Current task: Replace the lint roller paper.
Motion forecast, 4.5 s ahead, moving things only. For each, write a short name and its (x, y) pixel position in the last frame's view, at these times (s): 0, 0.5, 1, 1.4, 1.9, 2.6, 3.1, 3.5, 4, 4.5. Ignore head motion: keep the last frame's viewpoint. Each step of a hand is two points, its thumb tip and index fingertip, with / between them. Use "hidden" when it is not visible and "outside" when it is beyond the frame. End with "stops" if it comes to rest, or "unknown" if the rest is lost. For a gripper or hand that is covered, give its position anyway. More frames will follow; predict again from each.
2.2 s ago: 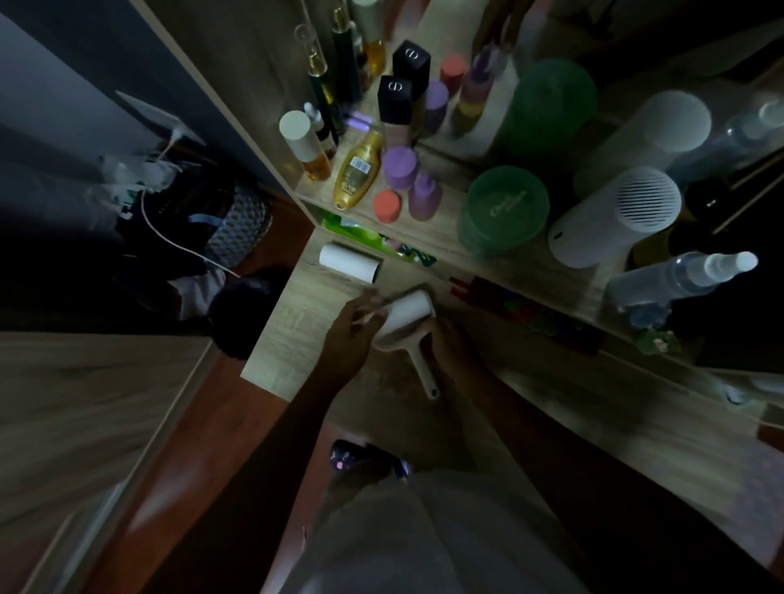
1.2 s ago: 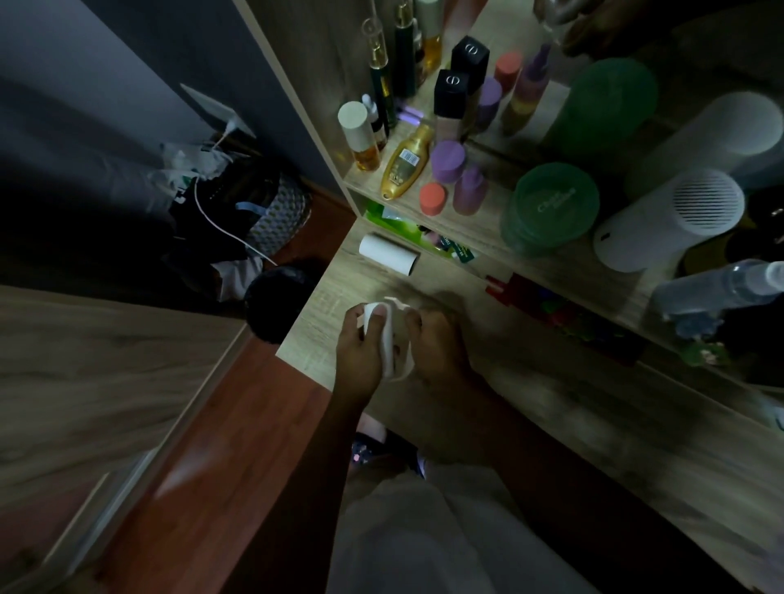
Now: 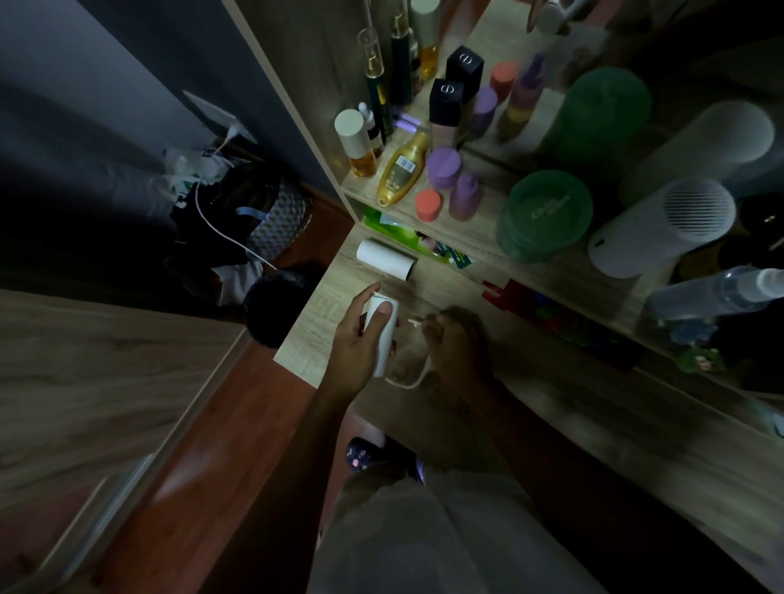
white lint roller handle: (428, 361) (419, 376) stops
white lint paper roll: (382, 334) (386, 338) (362, 330) (357, 310) (358, 294) (361, 282) (359, 284) (360, 283) (357, 289) (348, 286)
round white end cap: hidden (397, 294) (424, 285) (435, 271) stops
round white end cap: hidden hidden hidden (374, 340) (384, 322) (394, 306) (393, 308) (393, 306) (391, 309) (385, 302)
left hand: (387, 303)/(381, 281) (389, 309)/(384, 285) (352, 302)/(361, 303) (339, 281)/(340, 285) (347, 267)/(327, 267) (345, 269)/(328, 265) (342, 270)/(328, 266) (343, 268)/(330, 263) (341, 274)/(326, 271) (328, 272)/(322, 270)
right hand: (426, 324)/(432, 330) (403, 300)/(393, 302) (428, 291)/(424, 295) (422, 298)/(421, 286) (380, 331)/(385, 311) (385, 314)/(391, 301) (386, 313)/(391, 300) (386, 314)/(394, 302) (386, 318)/(393, 308) (375, 314)/(394, 296)

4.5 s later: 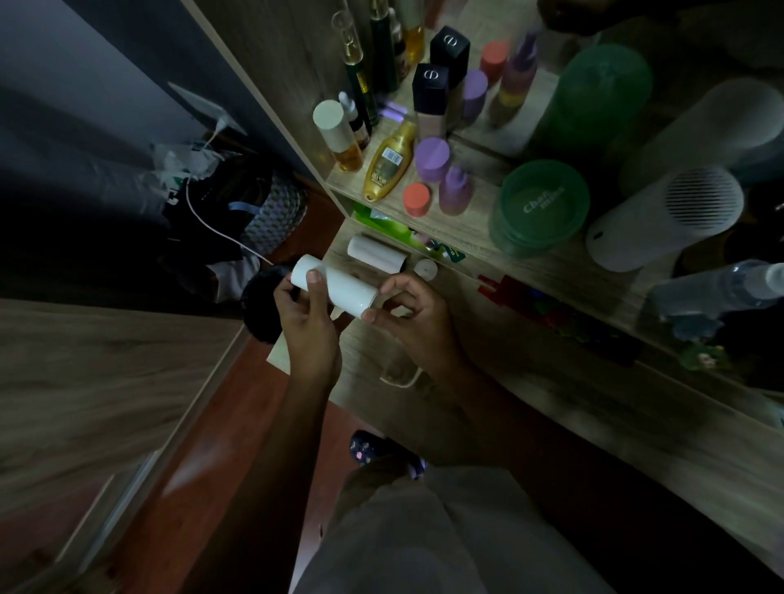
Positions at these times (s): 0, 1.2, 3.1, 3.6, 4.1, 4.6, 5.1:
white lint paper roll: (336, 287) (351, 294) (266, 323) (267, 319) (269, 316) (278, 318) (291, 322)
round white end cap: (374, 304) (445, 292) hidden hidden hidden (391, 302) hidden
left hand: (313, 274)/(309, 271) (337, 288)/(312, 283) unknown
right hand: (364, 316)/(383, 296) (439, 290)/(445, 286) (263, 315)/(270, 316) unknown

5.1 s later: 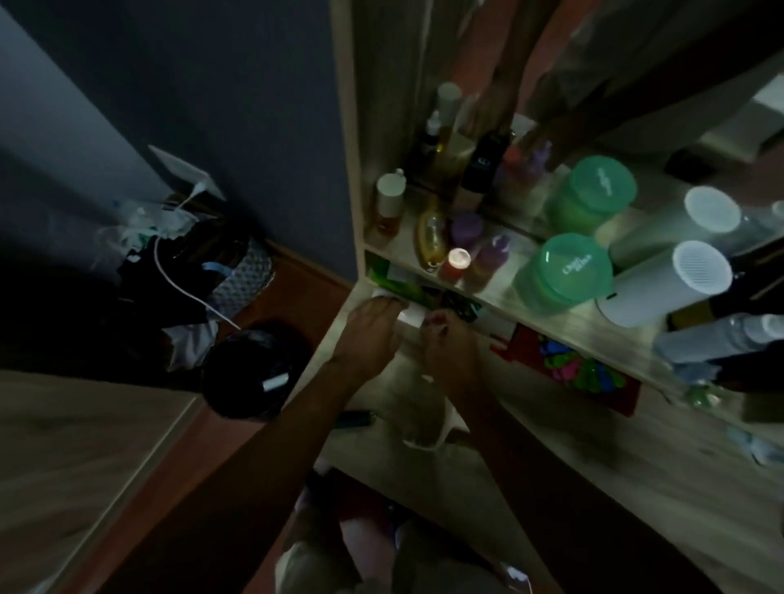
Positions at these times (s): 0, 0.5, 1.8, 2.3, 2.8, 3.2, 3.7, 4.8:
white lint paper roll: (407, 312) (406, 311) (385, 351) (386, 354) (398, 354) (386, 339) (368, 348) (370, 332)
round white end cap: (439, 329) (439, 328) (422, 325) (409, 336) (415, 315) (378, 304) (342, 329) (338, 318)
round white end cap: hidden hidden hidden hidden hidden (458, 350) (451, 355) (414, 352)
left hand: (397, 337)/(396, 316) (395, 339)/(404, 299) (409, 363)/(387, 340) (411, 371)/(397, 342) (420, 343)/(408, 306) (395, 319)/(378, 305) (362, 330)/(348, 331) (358, 318)/(354, 318)
right hand: (429, 327)/(428, 321) (440, 345)/(437, 325) (425, 339)/(427, 325) (419, 354)/(420, 339) (445, 326)/(433, 313) (464, 355)/(461, 335) (452, 359)/(456, 356) (424, 357)/(431, 352)

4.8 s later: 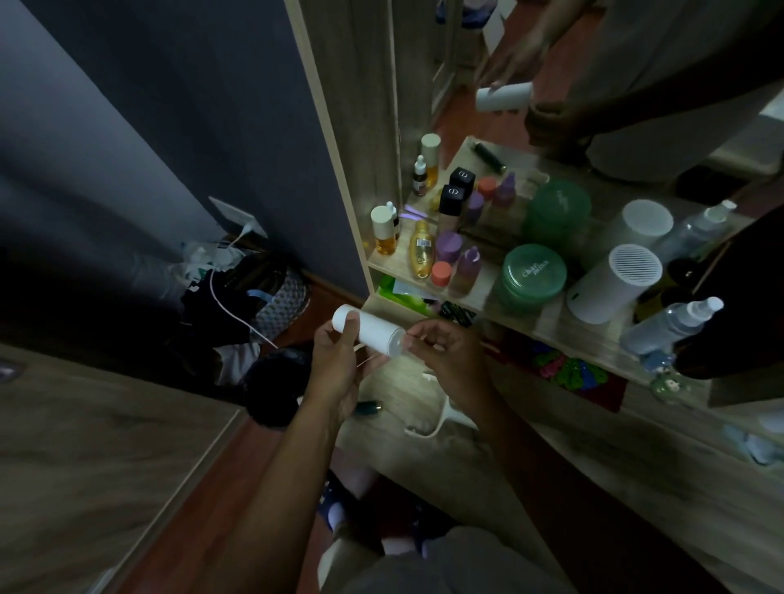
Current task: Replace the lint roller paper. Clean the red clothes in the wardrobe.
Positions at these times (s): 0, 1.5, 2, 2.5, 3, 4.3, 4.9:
white lint roller handle: (447, 413) (424, 367) (412, 365) (410, 369) (403, 389) (239, 395) outside
white lint paper roll: (369, 331) (360, 361) (363, 370) (361, 377) (362, 398) (195, 403) outside
round white end cap: (341, 317) (342, 328) (346, 333) (344, 340) (346, 358) hidden hidden
round white end cap: (401, 343) (376, 394) (379, 407) (377, 415) (377, 440) hidden hidden
left hand: (353, 314)/(354, 318) (349, 342)/(349, 331) (348, 347)/(350, 330) (347, 357)/(349, 340) (358, 375)/(353, 358) (176, 386)/(155, 346) outside
right hand: (404, 343)/(409, 340) (413, 337)/(434, 364) (400, 328)/(429, 358) (393, 335)/(416, 364) (386, 347)/(404, 379) (223, 375)/(260, 398) outside

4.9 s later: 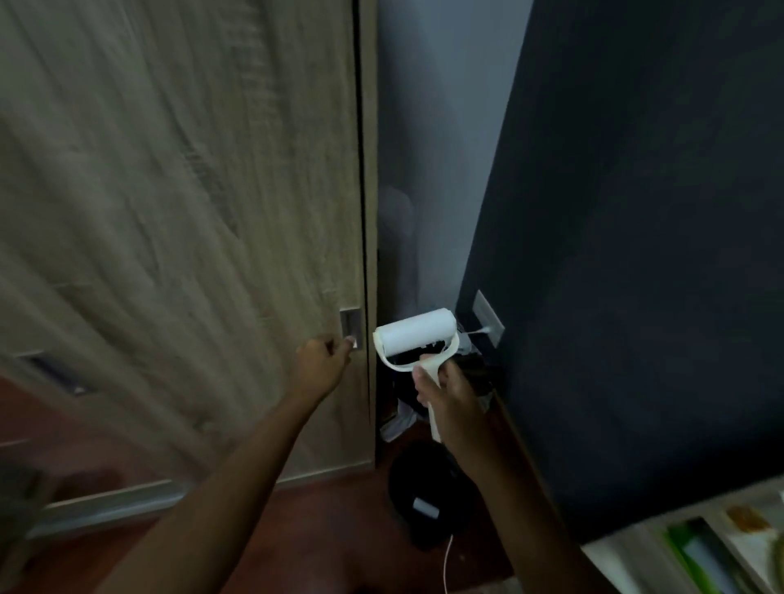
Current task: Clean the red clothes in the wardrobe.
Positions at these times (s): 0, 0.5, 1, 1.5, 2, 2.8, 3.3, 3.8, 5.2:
white lint roller handle: (429, 365) (391, 331) (351, 315) (275, 289) (168, 230) (104, 186) (82, 148) (95, 149) (76, 224)
white lint paper roll: (415, 332) (382, 304) (334, 290) (255, 265) (144, 204) (70, 159) (42, 116) (54, 116) (38, 218)
wooden sliding wardrobe door: (196, 233) (217, 222) (159, 213) outside outside outside outside outside outside
red T-shirt: hidden hidden hidden hidden (39, 166) (39, 166) (39, 166) (86, 179) (74, 142)
left hand: (350, 336)/(345, 362) (345, 320)/(338, 332) (305, 332)/(296, 336) (139, 299)/(113, 295) (18, 194)/outside outside outside (69, 240)/(78, 247) outside
right hand: (414, 371)/(413, 368) (382, 337)/(381, 341) (342, 322)/(342, 326) (264, 297)/(266, 308) (154, 232)/(155, 244) (96, 180)/(96, 201) (82, 156)/(79, 172) (93, 156)/(90, 169) (85, 227)/(101, 243)

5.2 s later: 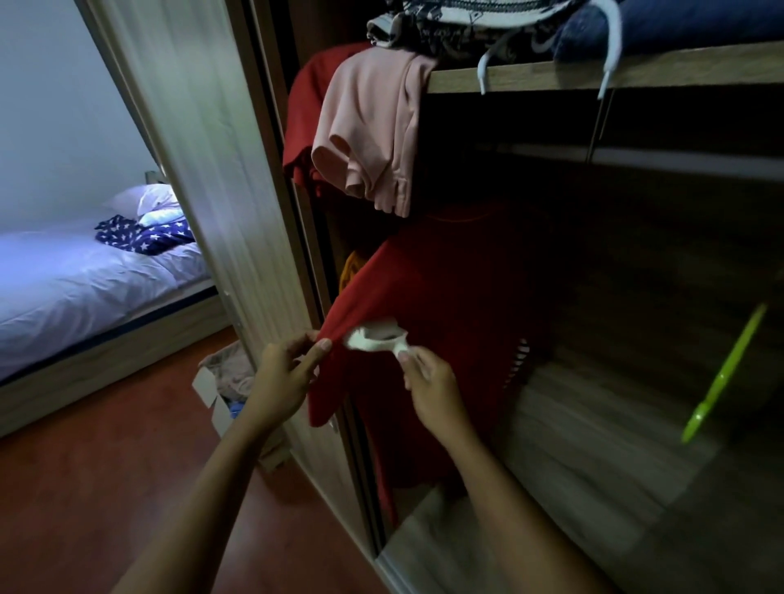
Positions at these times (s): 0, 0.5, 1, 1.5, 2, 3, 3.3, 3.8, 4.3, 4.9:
white lint roller handle: (399, 347) (406, 344) (461, 310) (524, 297) (427, 366) (420, 349) (492, 288) (451, 342) (441, 370) (437, 392)
white lint paper roll: (379, 331) (384, 324) (425, 300) (514, 262) (403, 354) (384, 342) (464, 265) (440, 315) (413, 363) (426, 372)
red T-shirt: (423, 318) (421, 330) (429, 338) (443, 338) (431, 325) (444, 321) (425, 323) (427, 322) (413, 315) (422, 312)
left hand: (327, 343)/(336, 349) (330, 339)/(339, 351) (329, 347)/(336, 359) (339, 351)/(346, 363) (339, 351)/(348, 360) (338, 341)/(343, 353) (329, 339)/(339, 350) (338, 341)/(343, 353) (315, 337)/(323, 348) (311, 322)/(315, 336)
right hand: (404, 352)/(403, 374) (408, 347)/(401, 361) (467, 303)/(456, 324) (523, 284)/(513, 287) (435, 361)/(426, 374) (430, 342)/(421, 365) (500, 285)/(486, 294) (451, 344)/(441, 352) (451, 364)/(439, 384) (441, 402)/(434, 401)

